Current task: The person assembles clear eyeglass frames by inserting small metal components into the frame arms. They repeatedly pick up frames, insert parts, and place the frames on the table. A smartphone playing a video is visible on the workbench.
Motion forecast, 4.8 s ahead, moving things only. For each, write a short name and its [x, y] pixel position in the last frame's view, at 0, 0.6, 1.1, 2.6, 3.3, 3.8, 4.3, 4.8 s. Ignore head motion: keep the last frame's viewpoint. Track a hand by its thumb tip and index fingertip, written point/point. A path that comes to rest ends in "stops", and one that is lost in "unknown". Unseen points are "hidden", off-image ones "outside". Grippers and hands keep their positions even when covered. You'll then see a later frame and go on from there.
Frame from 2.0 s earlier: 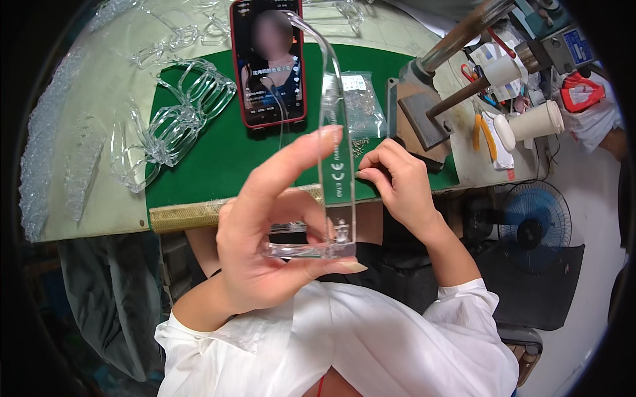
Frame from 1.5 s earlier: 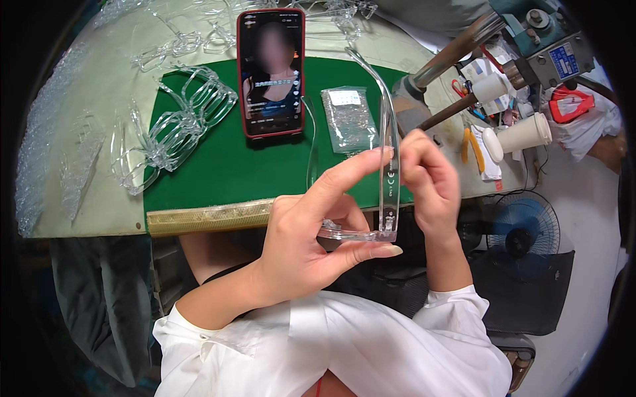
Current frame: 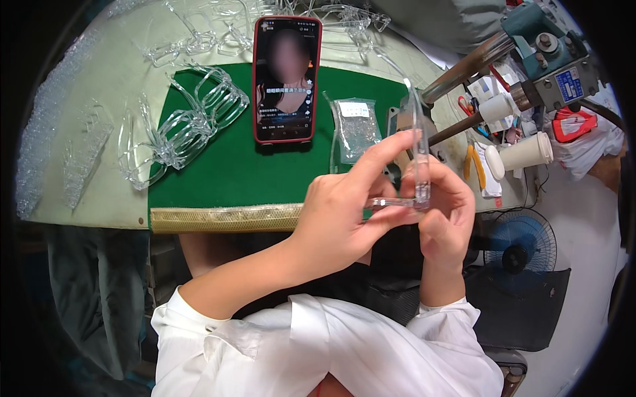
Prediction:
clear eyeglass frame: [397, 184] [476, 118] [481, 108] [168, 270] [212, 247] [270, 232] [275, 235] [279, 236]
left hand: [411, 216]/[412, 134] [457, 145]/[463, 139] [471, 134]/[472, 131] [103, 237]/[119, 187] [234, 297]/[206, 155] [305, 281]/[245, 155] [309, 278]/[253, 154] [311, 277]/[258, 157]
right hand: [424, 221]/[412, 175] [495, 129]/[491, 125] unknown

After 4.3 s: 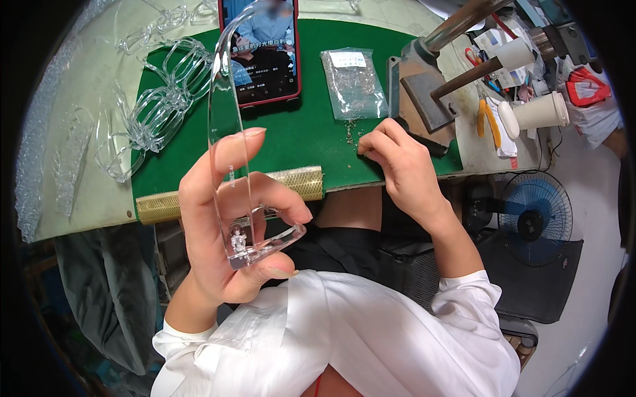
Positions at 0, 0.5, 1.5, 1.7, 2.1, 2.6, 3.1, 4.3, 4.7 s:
clear eyeglass frame: [246, 218] [254, 219] [385, 191] [405, 189] [402, 189] [402, 188] [405, 189] [481, 95] [508, 72]
left hand: [288, 274]/[220, 122] [294, 271]/[227, 124] [415, 250]/[390, 116] [430, 241]/[422, 122] [417, 228]/[411, 123] [418, 227]/[410, 125] [431, 235]/[414, 126] [458, 125]/[440, 118] [493, 101]/[472, 98]
right hand: [374, 152]/[369, 148] [375, 158]/[371, 151] [424, 173]/[430, 163] [419, 203]/[438, 178] [412, 213]/[430, 175] [412, 206]/[429, 172] [414, 206]/[431, 172] [517, 112]/[491, 95] [527, 76]/[525, 75]

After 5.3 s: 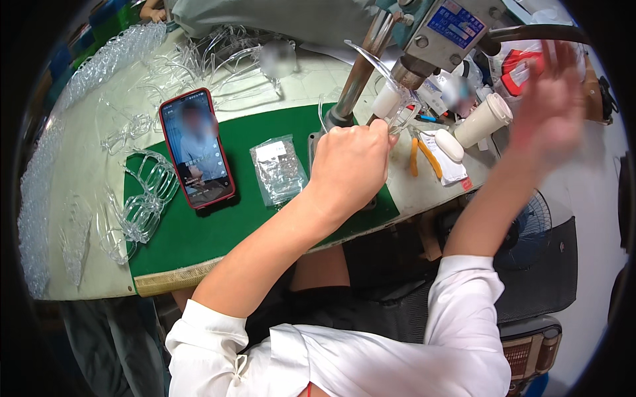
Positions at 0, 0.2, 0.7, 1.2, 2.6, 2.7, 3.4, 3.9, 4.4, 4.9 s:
clear eyeglass frame: [397, 109] [399, 112] [225, 232] [79, 308] hidden hidden hidden hidden hidden hidden
clear eyeglass frame: hidden hidden hidden hidden hidden hidden [107, 144] [130, 256] [155, 261] [193, 248]
press lever with red knob: [542, 32] [551, 138] hidden hidden hidden hidden hidden hidden hidden hidden
nested stack of clear eyeglass frames: [75, 241] [75, 241] [75, 241] [75, 241] [56, 257] stops
left hand: [389, 138]/[371, 146] [394, 143]/[377, 150] [234, 242]/[240, 234] [73, 316]/[79, 307] [54, 258]/[55, 231] [63, 242]/[64, 214] [108, 141]/[117, 150] [121, 268]/[118, 207] [149, 269]/[157, 251] [196, 274]/[169, 201]
right hand: [559, 79]/[549, 49] [571, 146]/[569, 105] [427, 160]/[445, 133] [361, 187]/[365, 174] [346, 208]/[345, 206] [343, 209]/[343, 207] [296, 260]/[291, 217] [319, 227]/[313, 219] [312, 226]/[310, 217] [314, 227]/[309, 221]

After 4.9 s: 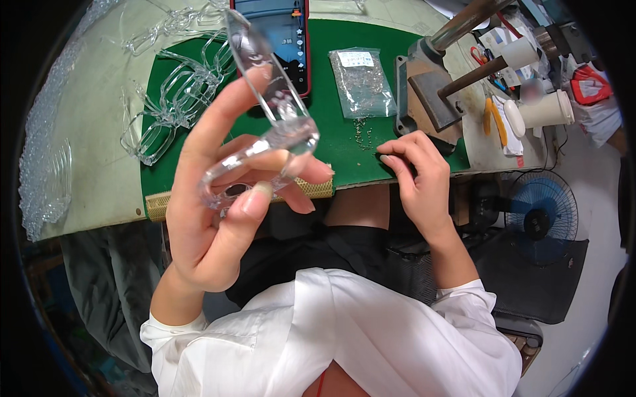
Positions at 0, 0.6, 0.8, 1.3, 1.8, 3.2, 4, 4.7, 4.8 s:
clear eyeglass frame: [263, 149] [264, 187] [269, 194] [402, 188] [412, 192] [414, 193] [420, 184] [429, 176] [429, 176]
left hand: [263, 191]/[232, 77] [294, 242]/[237, 94] [303, 259]/[232, 94] [411, 229]/[412, 113] [415, 226]/[418, 123] [421, 239]/[424, 129] [421, 229]/[430, 121] [441, 225]/[437, 108] [449, 226]/[441, 110]
right hand: [390, 158]/[388, 149] [376, 155]/[381, 149] [375, 154]/[384, 150] [452, 205]/[454, 176] [428, 212]/[444, 182] [442, 219]/[440, 180] [429, 202]/[473, 145] [449, 194]/[465, 152] [448, 203]/[466, 152]

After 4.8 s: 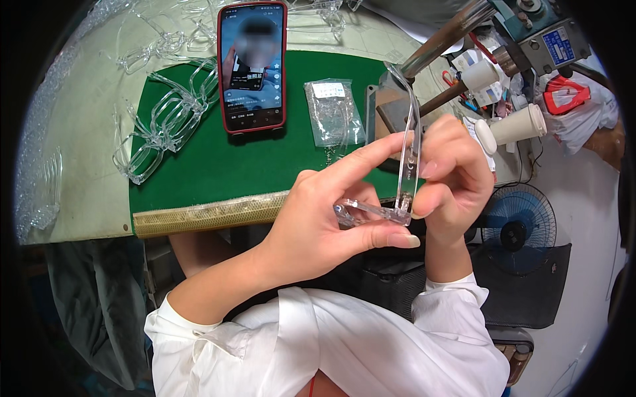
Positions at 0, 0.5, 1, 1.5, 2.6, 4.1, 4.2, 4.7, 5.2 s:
clear eyeglass frame: [388, 197] [381, 191] [378, 192] [384, 186] [469, 82] [146, 281] [147, 280] [169, 216] [230, 230]
left hand: [409, 240]/[400, 136] [402, 236]/[392, 132] [400, 238]/[386, 136] [394, 227]/[387, 124] [453, 111]/[455, 106] [76, 227]/[58, 187] [90, 223]/[71, 180] [132, 225]/[163, 151] [244, 283]/[214, 144]
right hand: [405, 219]/[422, 172] [409, 273]/[402, 168] [408, 281]/[407, 169] [420, 246]/[419, 150] [498, 87]/[497, 91] [350, 138]/[347, 132] [360, 170]/[356, 162] [353, 183]/[350, 176] [351, 180]/[355, 176]

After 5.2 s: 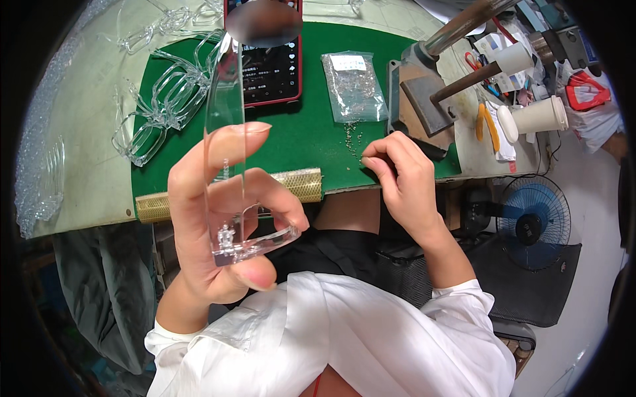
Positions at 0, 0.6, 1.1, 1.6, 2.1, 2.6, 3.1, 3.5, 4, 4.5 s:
clear eyeglass frame: [237, 218] [255, 208] [259, 207] [264, 208] [268, 208] [273, 211] [305, 208] [329, 191] [346, 194] [400, 192]
left hand: [253, 288]/[219, 117] [269, 270]/[237, 112] [272, 267]/[244, 117] [278, 269]/[251, 118] [280, 267]/[253, 118] [285, 273]/[253, 115] [339, 300]/[305, 116] [356, 267]/[328, 114] [376, 264]/[354, 133] [429, 240]/[418, 124]
right hand: [371, 159]/[376, 156] [378, 157]/[380, 157] [370, 153]/[377, 151] [377, 157]/[377, 156] [376, 162]/[379, 158] [365, 160]/[373, 157] [377, 156]/[381, 155] [370, 157]/[377, 155] [366, 160]/[373, 156] [410, 196]/[428, 179]

